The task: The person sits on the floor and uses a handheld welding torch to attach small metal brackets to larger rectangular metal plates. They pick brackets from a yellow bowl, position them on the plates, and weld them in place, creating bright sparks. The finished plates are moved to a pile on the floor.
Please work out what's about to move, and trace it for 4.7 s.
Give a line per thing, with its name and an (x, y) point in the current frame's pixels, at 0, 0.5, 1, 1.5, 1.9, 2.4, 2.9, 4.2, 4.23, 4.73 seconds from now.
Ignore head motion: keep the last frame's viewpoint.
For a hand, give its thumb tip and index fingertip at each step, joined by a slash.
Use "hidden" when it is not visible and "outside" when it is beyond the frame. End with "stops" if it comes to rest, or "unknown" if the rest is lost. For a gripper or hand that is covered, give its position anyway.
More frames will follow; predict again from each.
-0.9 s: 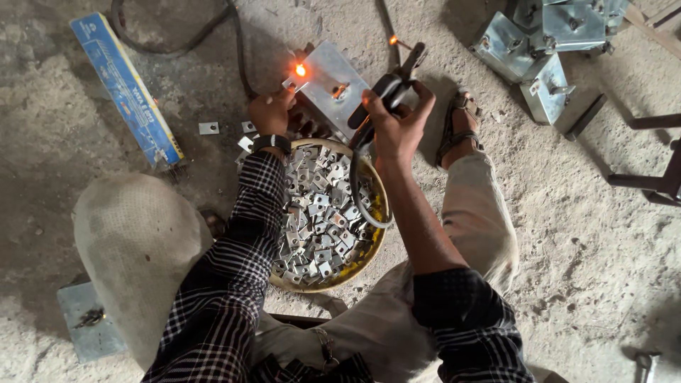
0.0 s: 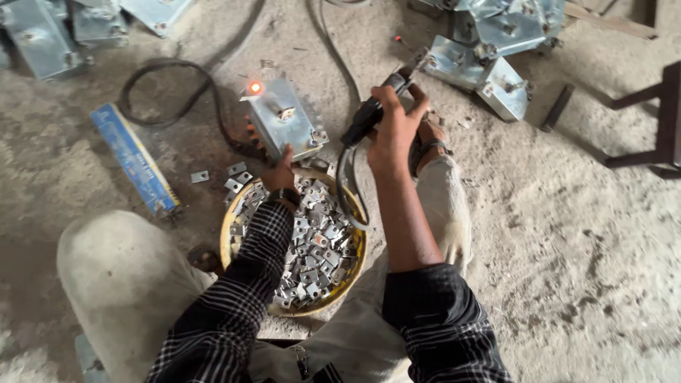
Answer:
black welding torch: (379, 104) (358, 111) (300, 131) (295, 135) (296, 138) (292, 143) (289, 142) (473, 119) (476, 122) (505, 130)
rectangular metal plate with brackets: (285, 119) (251, 136) (232, 140) (239, 140) (244, 141) (246, 140) (245, 138) (252, 131) (252, 132) (298, 113)
left hand: (289, 144)/(280, 150) (234, 115)/(212, 115) (213, 107)/(196, 125) (220, 107)/(203, 123) (224, 107)/(203, 121) (225, 105)/(202, 119) (221, 104)/(200, 116) (231, 97)/(209, 110) (233, 98)/(212, 111) (337, 84)/(312, 81)
right hand: (381, 91)/(405, 83) (348, 115)/(375, 96) (295, 160)/(310, 120) (284, 166)/(297, 129) (286, 167)/(298, 130) (278, 166)/(293, 123) (278, 164)/(291, 122) (495, 99)/(494, 114) (501, 101)/(498, 117) (534, 114)/(531, 129)

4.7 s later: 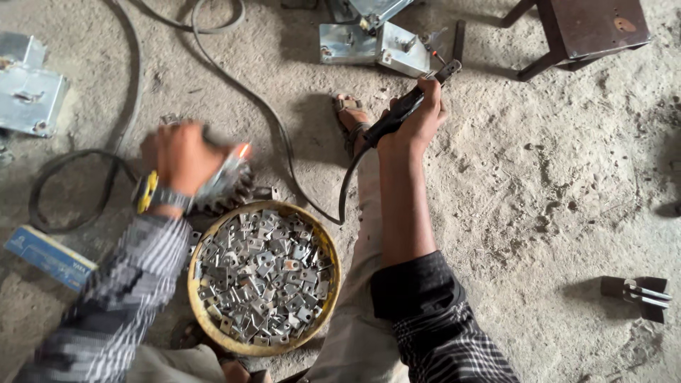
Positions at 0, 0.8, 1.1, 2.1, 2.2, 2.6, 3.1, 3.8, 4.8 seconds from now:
black welding torch: (408, 104) (378, 92) (318, 111) (303, 133) (305, 132) (306, 146) (304, 144) (308, 122) (315, 149)
rectangular metal plate with brackets: (223, 173) (461, 57) stops
rectangular metal plate: hidden hidden hidden outside outside (184, 380) (121, 237) (214, 178) (222, 187)
left hand: (238, 134)/(214, 143) (93, 183)/(77, 181) unknown
right hand: (423, 80)/(432, 91) (391, 72)/(382, 79) (324, 106)/(319, 76) (290, 118)/(291, 118) (293, 114)/(294, 114) (293, 118)/(292, 122) (292, 110)/(295, 120) (303, 98)/(304, 100) (320, 110)/(311, 123)

